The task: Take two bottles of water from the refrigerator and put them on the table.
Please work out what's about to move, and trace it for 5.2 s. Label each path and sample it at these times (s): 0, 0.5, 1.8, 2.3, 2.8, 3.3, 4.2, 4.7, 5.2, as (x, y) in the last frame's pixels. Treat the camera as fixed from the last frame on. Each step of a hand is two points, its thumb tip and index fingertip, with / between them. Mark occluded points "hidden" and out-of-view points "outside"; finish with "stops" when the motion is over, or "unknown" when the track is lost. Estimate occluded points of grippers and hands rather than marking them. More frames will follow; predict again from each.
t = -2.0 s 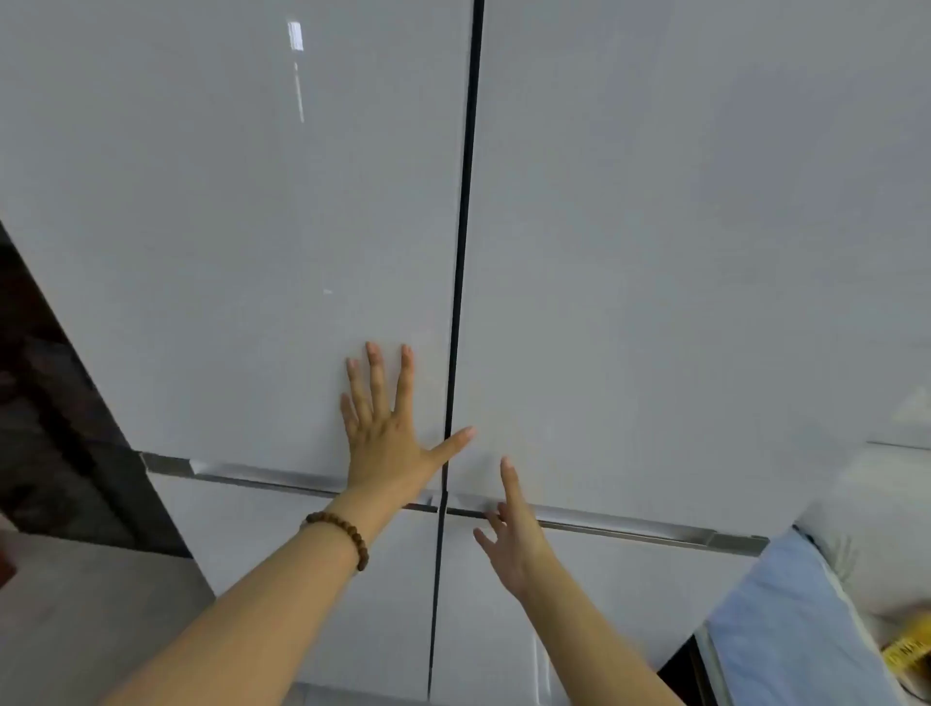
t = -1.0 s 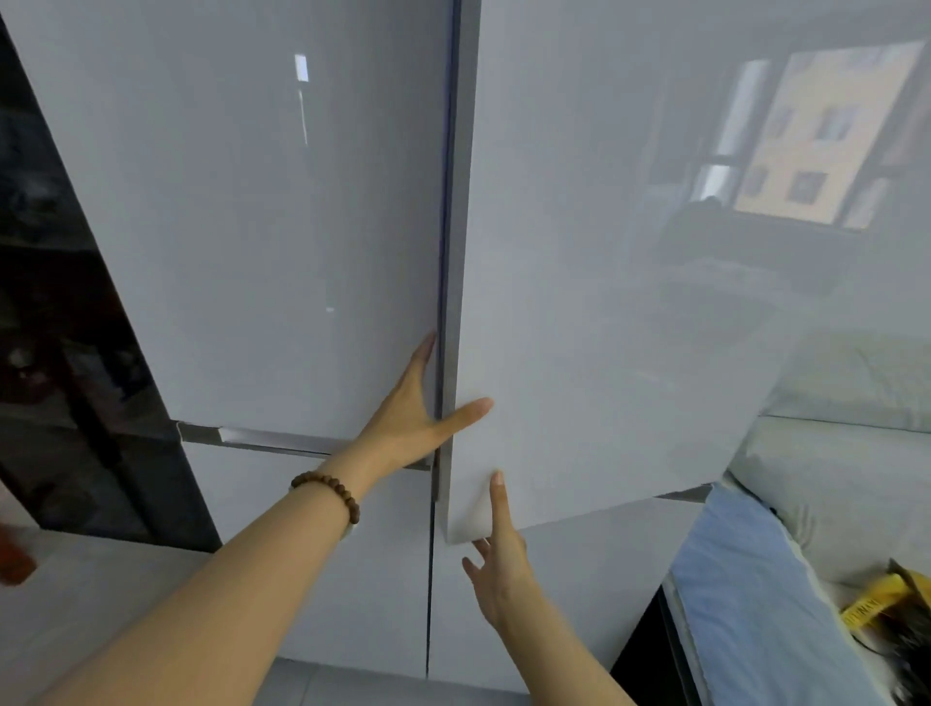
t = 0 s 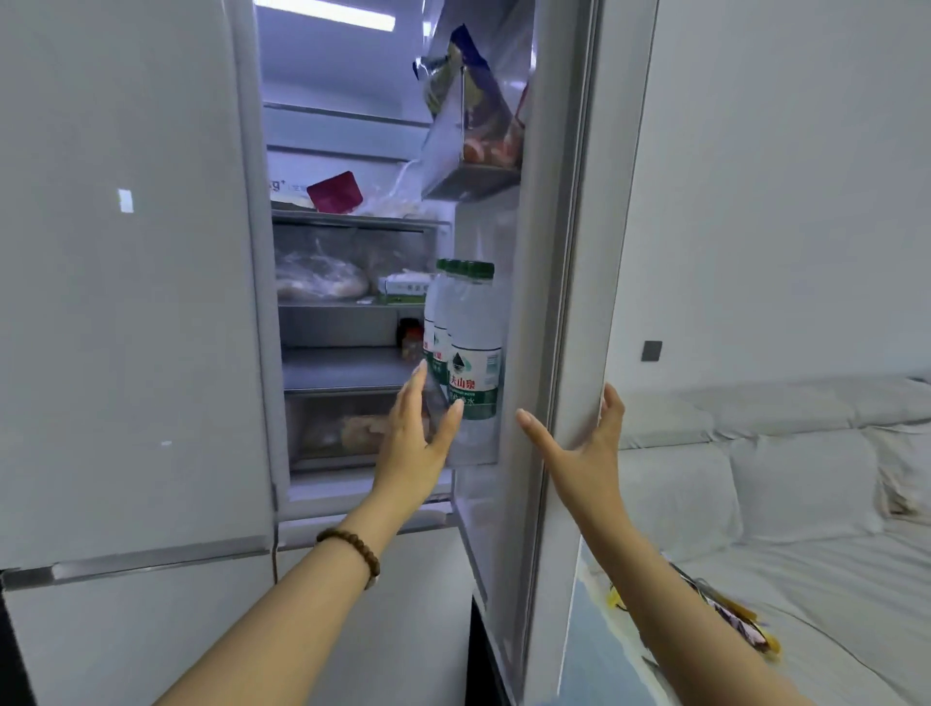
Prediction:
white upper right refrigerator door: (545, 320) (586, 299) (466, 466) (466, 466) (466, 466) (466, 466) (466, 466) hidden hidden
white upper left refrigerator door: (128, 291) (128, 291) (128, 291) (128, 291) (138, 390) (139, 393) (65, 337) outside outside
left hand: (459, 404)/(424, 361) (598, 412)/(567, 379) (184, 442)/(158, 409) (214, 480)/(191, 445) (213, 485)/(192, 448) (201, 503)/(174, 464) (50, 456)/outside outside outside
right hand: (521, 416)/(600, 375) (643, 395)/(705, 366) (261, 466)/(306, 434) (263, 488)/(276, 497) (246, 483)/(267, 492) (230, 507)/(257, 516) (126, 467)/(106, 484) outside outside

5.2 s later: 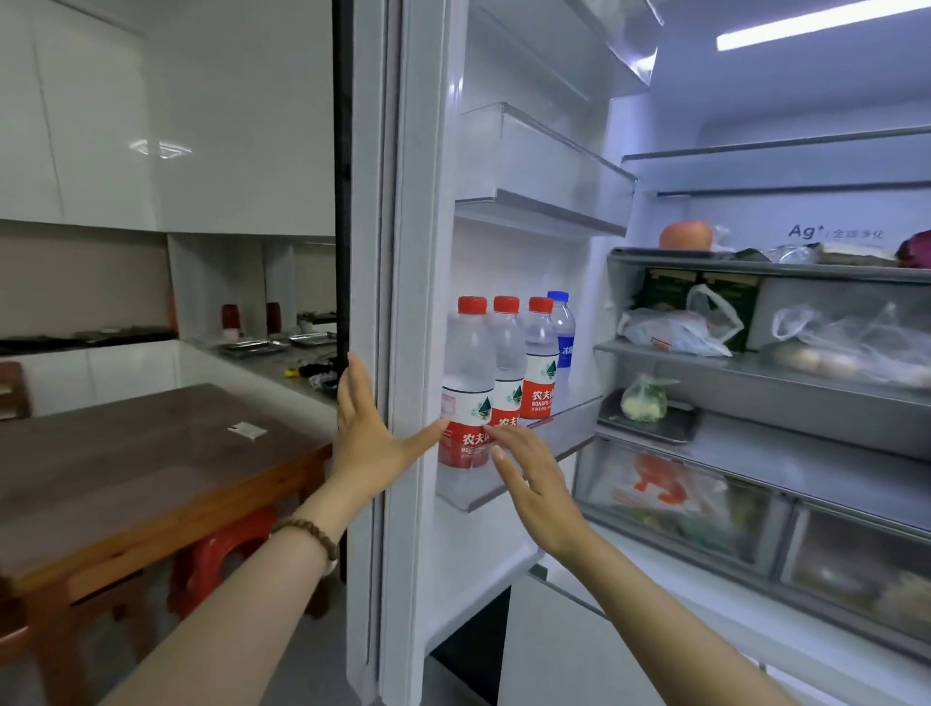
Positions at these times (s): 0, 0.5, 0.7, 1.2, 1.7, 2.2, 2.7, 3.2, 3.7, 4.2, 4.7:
white upper left refrigerator door: (473, 306) (478, 287) (478, 268) stops
red-capped water bottle: (467, 384) (467, 384) (467, 384) (497, 374) (530, 372) (540, 279) (19, 320) outside outside outside (18, 441)
red-capped water bottle: (503, 371) (503, 371) (503, 371) (507, 368) (536, 369) (608, 281) (203, 320) outside (10, 382) (30, 410) (54, 430)
left hand: (451, 422)/(354, 349) (444, 350)/(365, 282) (511, 318)/(472, 248) (486, 307)/(434, 287) (492, 312)/(479, 308) (468, 163)/(465, 179) (21, 132)/(70, 182) outside outside outside (26, 421)/(27, 428)
right hand: (494, 447)/(484, 424) (509, 408)/(501, 388) (550, 355)/(548, 339) (491, 296)/(489, 286) (513, 307)/(496, 305) (572, 175)/(547, 182) (180, 154)/(166, 170) outside outside/(5, 329) (36, 395)/(40, 387) (52, 420)/(57, 413)

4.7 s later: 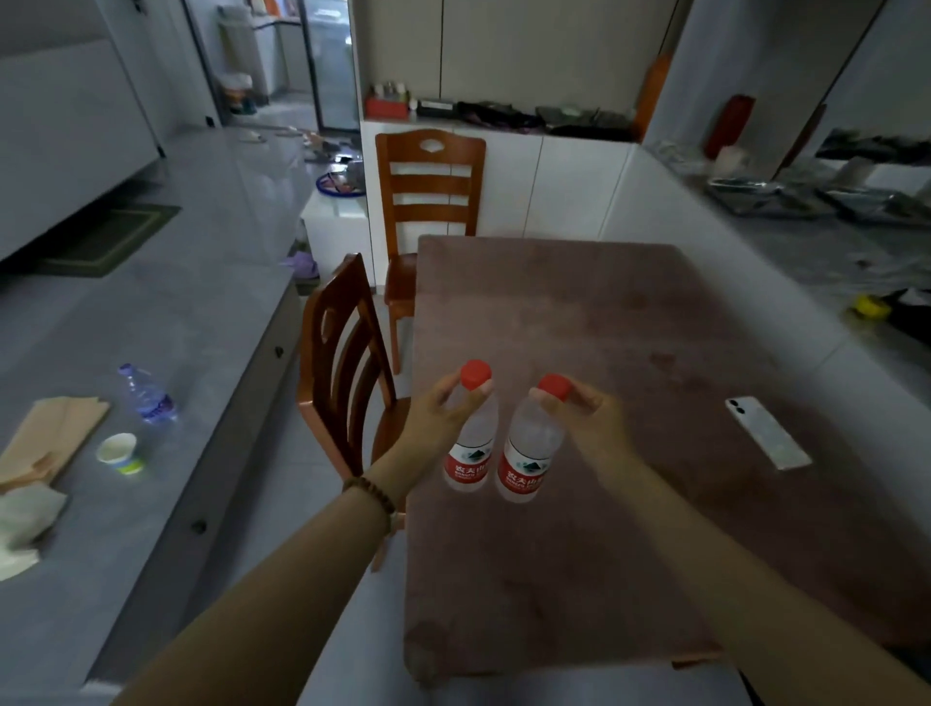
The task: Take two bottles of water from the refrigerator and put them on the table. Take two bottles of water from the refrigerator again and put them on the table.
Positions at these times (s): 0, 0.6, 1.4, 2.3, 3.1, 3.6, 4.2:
red-capped water bottle: (531, 441) (530, 436) (531, 438) (512, 438) stops
left hand: (493, 382)/(489, 385) (504, 388)/(504, 383) (506, 382)/(505, 381) outside unknown

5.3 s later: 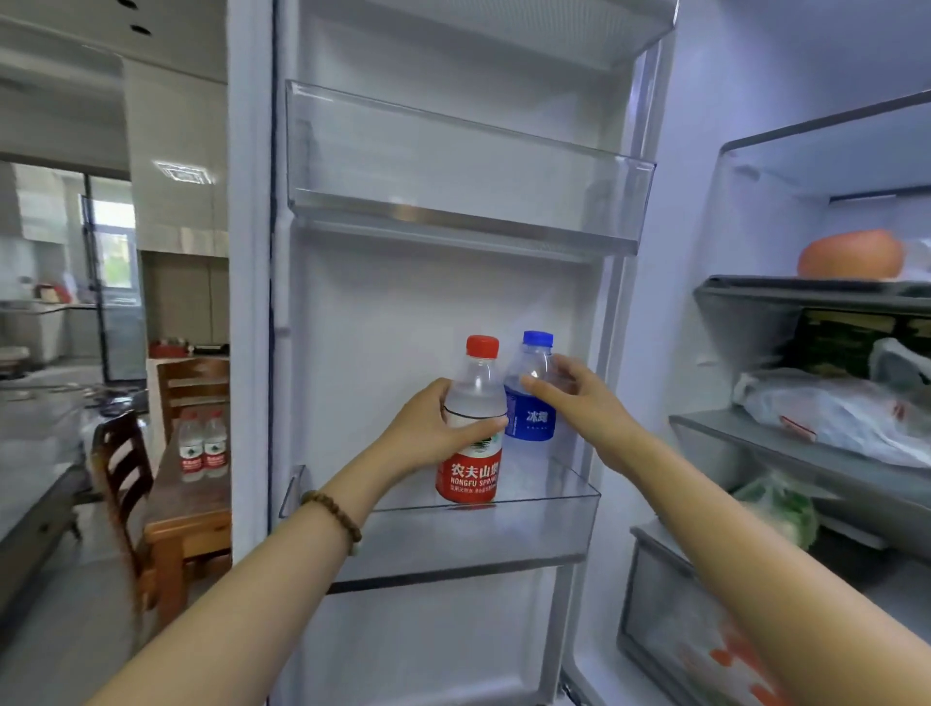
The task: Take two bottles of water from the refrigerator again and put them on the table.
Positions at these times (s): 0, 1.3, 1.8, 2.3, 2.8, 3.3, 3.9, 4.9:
red-capped water bottle: (473, 425) (195, 368) outside outside (34, 428) (142, 420) (186, 449) (187, 455)
blue-capped water bottle: (531, 408) (380, 399) outside outside (91, 420) (176, 422) (212, 437) (209, 442)
left hand: (503, 416)/(476, 387) (218, 302)/(202, 247) outside outside (37, 402)/(26, 386) (147, 404)/(148, 392) (192, 437)/(189, 426) (194, 443)/(188, 432)
right hand: (524, 376)/(537, 357) (362, 321)/(380, 221) outside outside (80, 402)/(111, 377) (168, 416)/(190, 399) (205, 437)/(216, 419) (204, 443)/(211, 424)

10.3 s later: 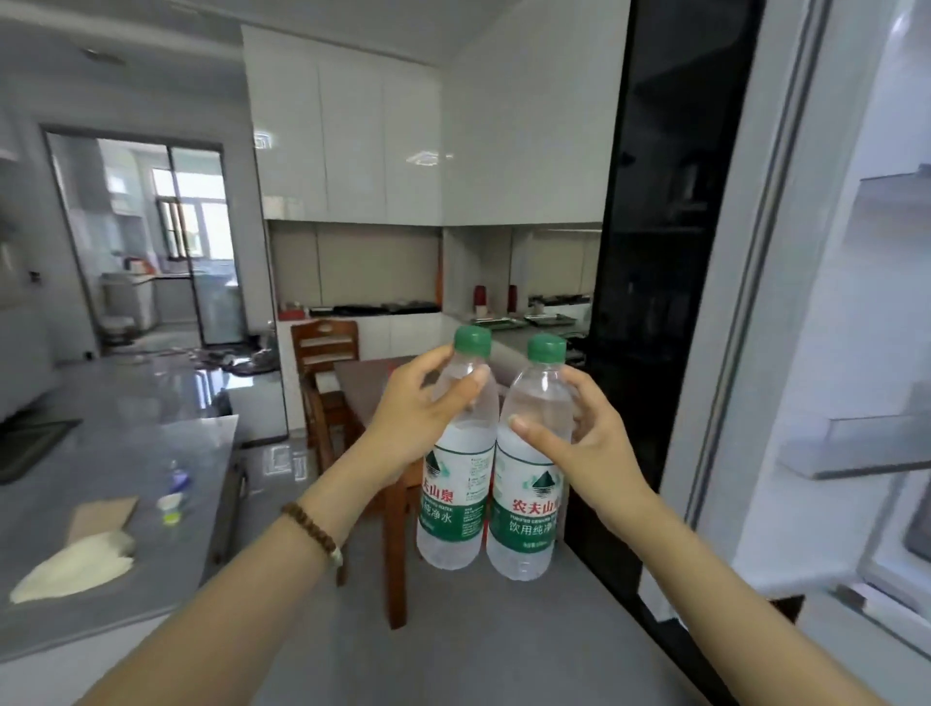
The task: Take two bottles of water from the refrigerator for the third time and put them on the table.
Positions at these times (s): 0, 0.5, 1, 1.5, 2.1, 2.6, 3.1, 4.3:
green-capped water bottle: (458, 448) (424, 393) (444, 349) (442, 350) (427, 377) (426, 385) (425, 386) hidden
green-capped water bottle: (529, 457) (462, 391) (470, 354) (461, 350) (444, 377) (441, 385) (440, 386) hidden
left hand: (489, 367)/(492, 353) (436, 346)/(440, 339) (452, 319)/(452, 313) (448, 327)/(447, 324) (433, 360)/(431, 356) (430, 368)/(429, 365) (427, 368)/(426, 365) (535, 366)/(547, 361)
right hand: (513, 423)/(531, 370) (447, 367)/(457, 342) (459, 336)/(468, 324) (452, 337)/(458, 323) (438, 367)/(440, 354) (436, 374)/(436, 364) (433, 375)/(434, 366) (554, 374)/(580, 366)

